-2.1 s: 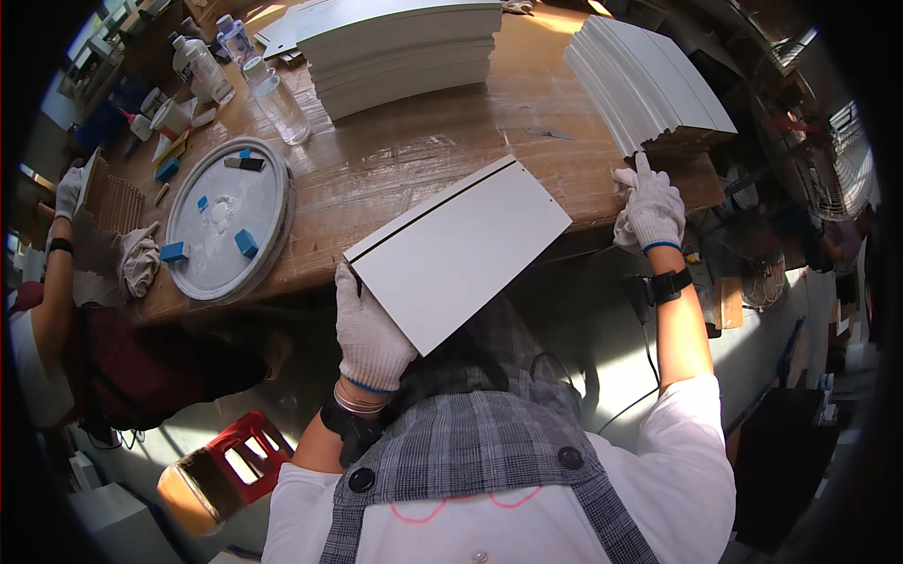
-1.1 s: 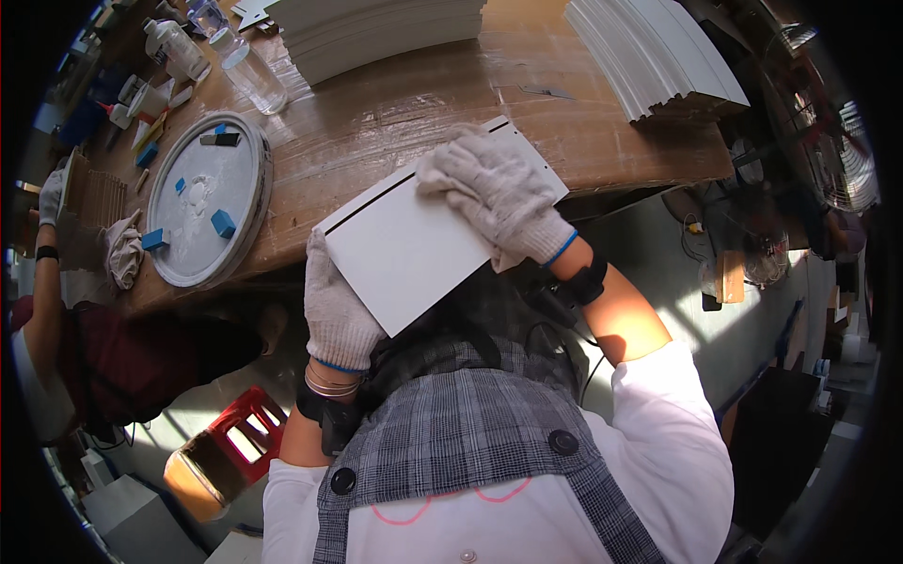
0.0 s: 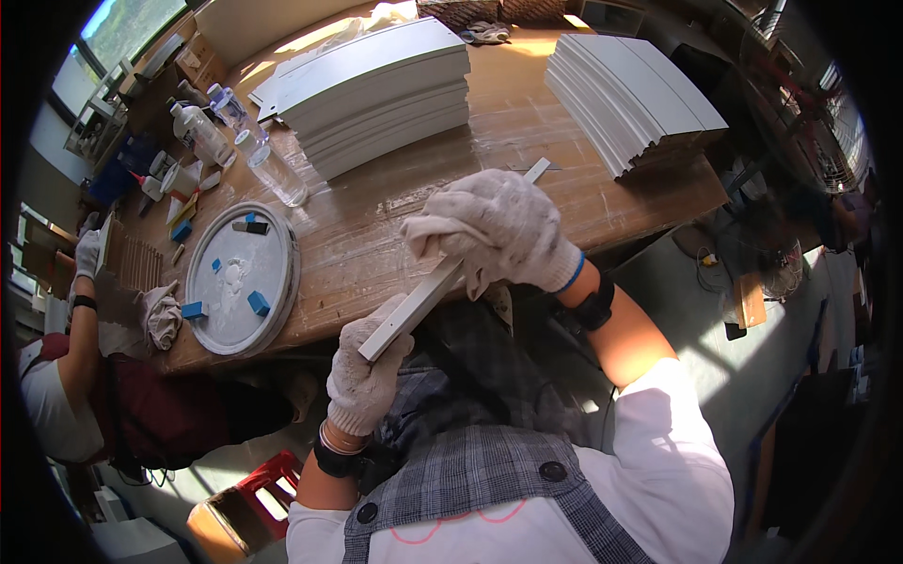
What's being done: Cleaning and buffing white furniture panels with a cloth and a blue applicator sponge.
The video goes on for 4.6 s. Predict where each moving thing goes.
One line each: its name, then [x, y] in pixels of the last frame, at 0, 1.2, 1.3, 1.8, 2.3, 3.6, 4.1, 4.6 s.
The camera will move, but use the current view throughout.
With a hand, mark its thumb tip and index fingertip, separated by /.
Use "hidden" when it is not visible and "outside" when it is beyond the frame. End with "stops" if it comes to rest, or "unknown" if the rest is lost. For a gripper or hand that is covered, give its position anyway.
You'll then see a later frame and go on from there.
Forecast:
white furniture panel: [449, 272] [431, 303] [431, 304] [431, 292] [434, 287] [406, 315] stops
beige wiping cloth: [444, 237] [459, 249] [443, 255] [461, 236] [511, 242] [356, 212] stops
blue applicator sponge: [258, 303] [258, 303] [258, 303] [258, 303] [258, 303] [252, 304] [290, 293] [410, 196]
left hand: [404, 347]/[389, 323] [374, 354]/[375, 309] [333, 348]/[380, 310] [311, 334]/[381, 299] [320, 327]/[379, 297] [369, 363]/[376, 343] [366, 366]/[375, 346] [361, 376]/[364, 354]
right hand: [451, 240]/[437, 210] [465, 233]/[456, 200] [444, 235]/[436, 203] [460, 222]/[449, 192] [543, 285]/[519, 257] [263, 313]/[277, 285] [309, 276]/[307, 267] [422, 205]/[429, 183]

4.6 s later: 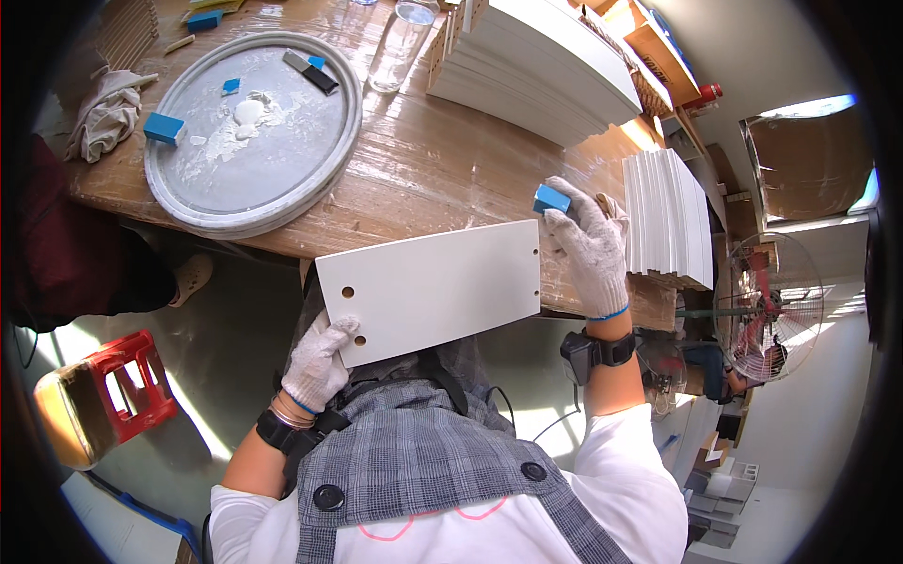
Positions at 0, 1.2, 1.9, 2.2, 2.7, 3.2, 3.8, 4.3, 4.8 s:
blue applicator sponge: [552, 200] [526, 216] [506, 221] [546, 212] [544, 215] [552, 216] [551, 218] [560, 227] [560, 220]
right hand: [550, 213]/[549, 191] [532, 230]/[520, 194] [515, 232]/[503, 196] [552, 224]/[546, 190] [551, 229]/[545, 193] [560, 229]/[560, 191] [559, 230]/[560, 194] [558, 235]/[571, 209] [556, 226]/[568, 204]

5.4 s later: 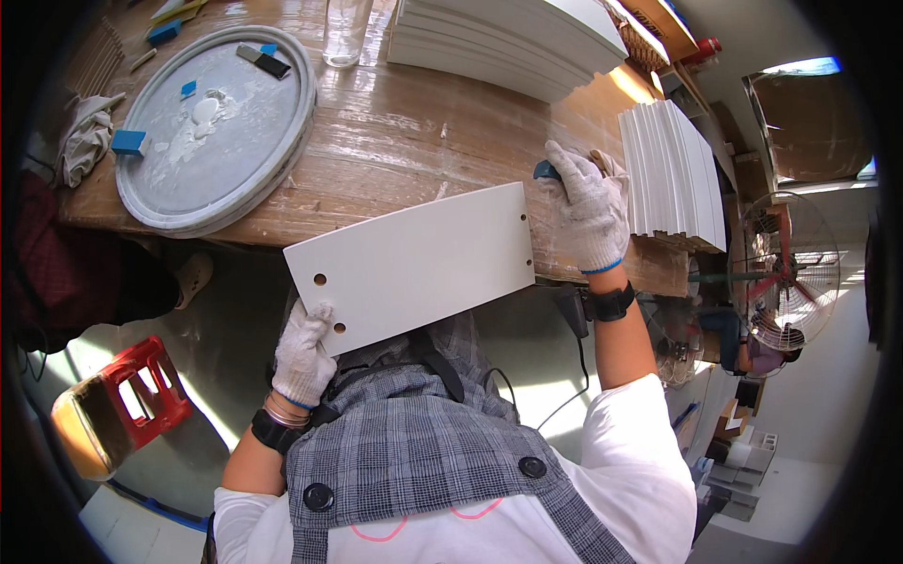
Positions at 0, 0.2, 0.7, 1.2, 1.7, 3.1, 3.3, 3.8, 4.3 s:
white furniture panel: [416, 266] [417, 266] [414, 264] [409, 260] [381, 272] [390, 280] stops
blue applicator sponge: [546, 172] [553, 206] [538, 214] [545, 266] [526, 300] [510, 325] [541, 311] [506, 324] [522, 266]
left hand: [324, 306]/[327, 284] [324, 305]/[327, 281] [314, 320]/[314, 282] [308, 310]/[311, 282] [274, 318]/[275, 292] [279, 320]/[280, 301] [283, 323]/[285, 305] [288, 328]/[288, 309] [297, 330]/[298, 307]
right hand: [550, 188]/[546, 151] [558, 208]/[569, 179] [539, 221]/[549, 196] [543, 274]/[551, 244] [524, 308]/[539, 283] [494, 335]/[523, 315] [525, 318]/[554, 304] [494, 333]/[519, 310] [554, 262]/[522, 241]

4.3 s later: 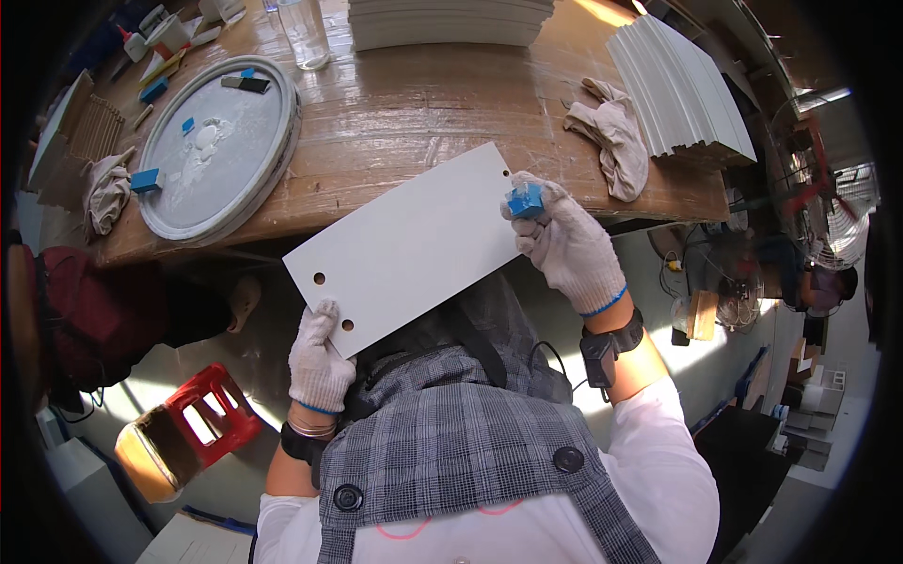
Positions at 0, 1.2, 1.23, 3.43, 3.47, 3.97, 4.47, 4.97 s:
blue applicator sponge: [525, 202] [226, 136] [226, 135] [553, 256] [557, 252] [573, 242] [565, 236] [570, 228]
left hand: [325, 312]/[324, 291] [350, 300]/[365, 281] [351, 300]/[365, 282] [341, 334]/[351, 323] [341, 334]/[350, 323] [341, 334]/[349, 323] [335, 331]/[343, 320] [331, 331]/[339, 322]
right hand: [555, 189]/[521, 178] [224, 142]/[218, 128] [225, 140]/[219, 126] [543, 267]/[569, 234] [547, 264]/[574, 231] [559, 254]/[585, 226] [567, 235]/[574, 215] [563, 234]/[567, 208]

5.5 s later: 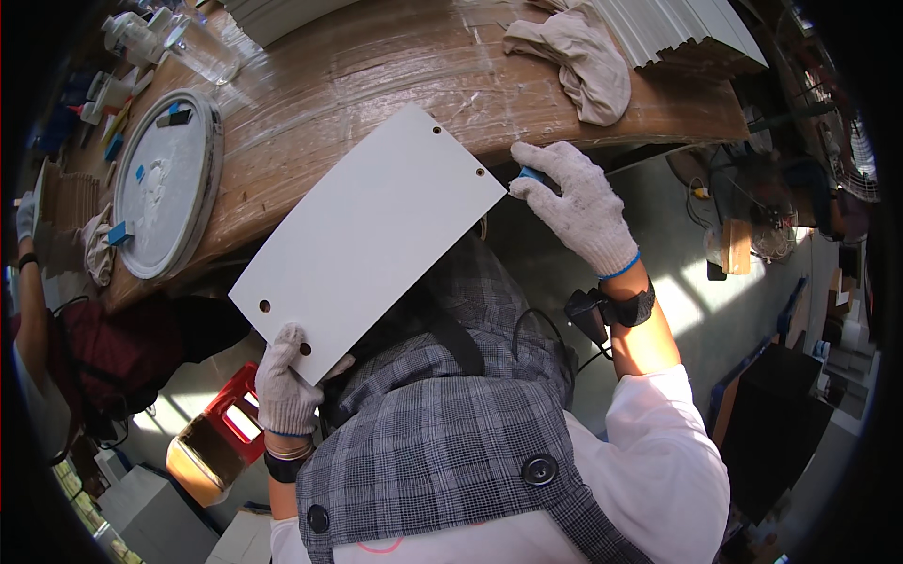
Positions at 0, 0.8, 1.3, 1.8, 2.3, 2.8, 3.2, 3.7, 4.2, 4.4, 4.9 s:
white furniture panel: [368, 238] [357, 252] [325, 270] [302, 285] [303, 281] [329, 266] [325, 226] [336, 244] [352, 231] [347, 232] [358, 221]
blue applicator sponge: [532, 176] [508, 212] [352, 393] [330, 422] [330, 423] [460, 309] [513, 294] [492, 298] [492, 225] [496, 180] [478, 118]
left hand: [287, 329]/[302, 315] [289, 332]/[305, 311] [293, 351]/[294, 322] [298, 365]/[279, 325] [301, 361]/[277, 323] [291, 328]/[297, 285] [282, 329]/[271, 292] [283, 318]/[213, 296] [288, 332]/[293, 298] [282, 318]/[297, 294] [289, 305]/[304, 285]
right hand: [520, 185]/[523, 150] [512, 219]/[512, 174] [385, 406]/[315, 380] [364, 419]/[292, 418] [365, 415]/[296, 419] [470, 303]/[440, 256] [549, 284]/[483, 244] [519, 279]/[464, 256] [523, 206]/[469, 193] [527, 157]/[473, 157] [516, 97]/[475, 95]

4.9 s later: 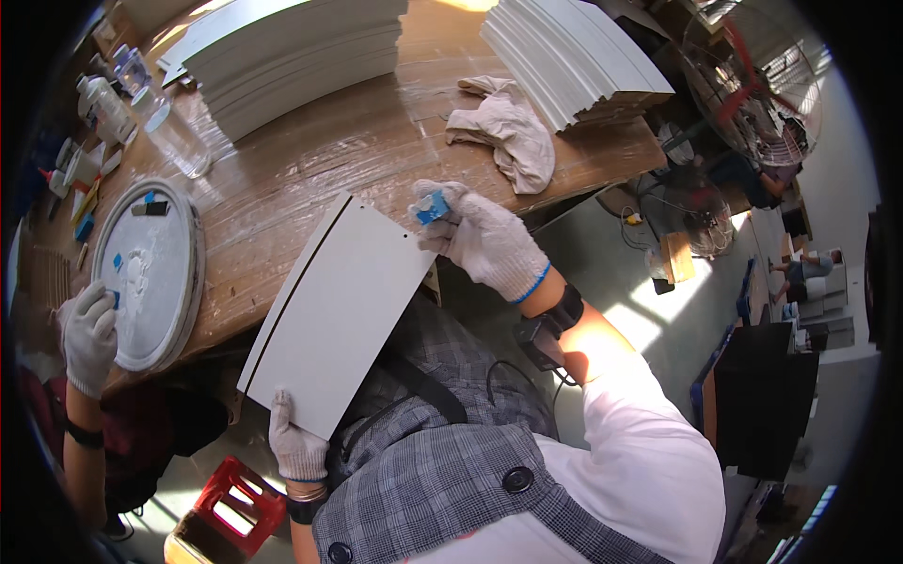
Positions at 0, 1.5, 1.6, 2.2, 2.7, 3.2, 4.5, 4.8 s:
white furniture panel: [339, 310] [348, 317] [347, 318] [348, 318] [340, 326] [321, 340] [331, 332] [329, 306]
blue applicator sponge: [432, 209] [380, 195] [380, 195] [383, 189] [396, 179] [378, 180] [165, 294] [165, 294]
left hand: [279, 394]/[289, 375] [293, 406]/[292, 382] [293, 405]/[293, 383] [297, 403]/[292, 379] [297, 391]/[301, 368] [278, 400]/[290, 369] [261, 383]/[279, 362] [254, 384]/[271, 348]
right hand: [461, 187]/[426, 188] [386, 201]/[373, 168] [385, 200]/[372, 168] [386, 197]/[378, 162] [396, 184]/[388, 150] [382, 189]/[375, 151] [209, 384]/[172, 333] [441, 382]/[426, 385]

